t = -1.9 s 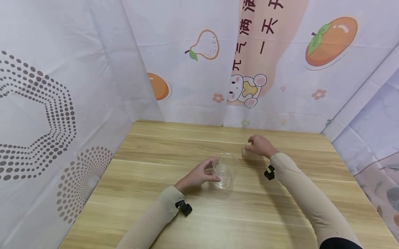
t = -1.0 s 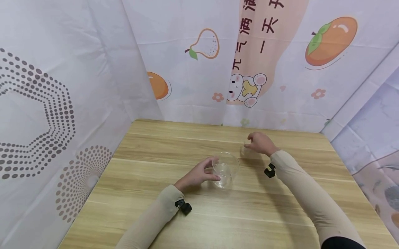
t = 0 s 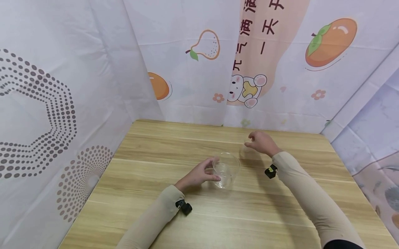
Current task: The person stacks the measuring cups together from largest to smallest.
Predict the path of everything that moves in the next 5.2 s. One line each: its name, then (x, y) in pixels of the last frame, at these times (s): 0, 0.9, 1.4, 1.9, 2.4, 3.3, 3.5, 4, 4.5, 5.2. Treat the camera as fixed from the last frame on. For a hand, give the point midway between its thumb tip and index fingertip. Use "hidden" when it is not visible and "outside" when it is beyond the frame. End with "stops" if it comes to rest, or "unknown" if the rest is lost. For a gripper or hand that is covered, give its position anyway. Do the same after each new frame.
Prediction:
small clear measuring cup: (247, 149) (247, 148) (246, 147) (244, 146) (244, 144) (242, 141) (242, 141) (241, 141) (239, 140) (237, 141)
right hand: (247, 142) (249, 140) (247, 139) (246, 138) (244, 137) (241, 135) (241, 135) (239, 136) (237, 136) (235, 138)

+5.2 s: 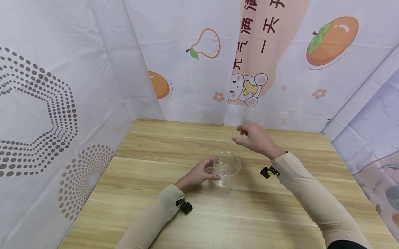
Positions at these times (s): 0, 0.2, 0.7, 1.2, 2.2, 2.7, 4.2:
small clear measuring cup: (238, 140) (237, 141) (235, 143) (232, 147) (227, 159) (225, 162) (223, 168)
right hand: (235, 137) (234, 138) (232, 139) (229, 143) (223, 155) (222, 158) (221, 165)

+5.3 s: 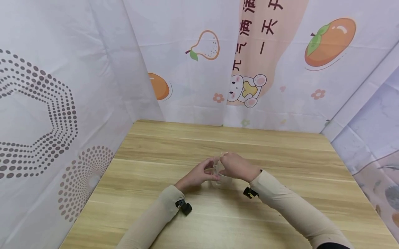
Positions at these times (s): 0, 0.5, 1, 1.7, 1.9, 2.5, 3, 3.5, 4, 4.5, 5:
right hand: (218, 172) (219, 173) (218, 172) (220, 166) (221, 165) (223, 160) (229, 156) (234, 159) (231, 168) (227, 169) (227, 170)

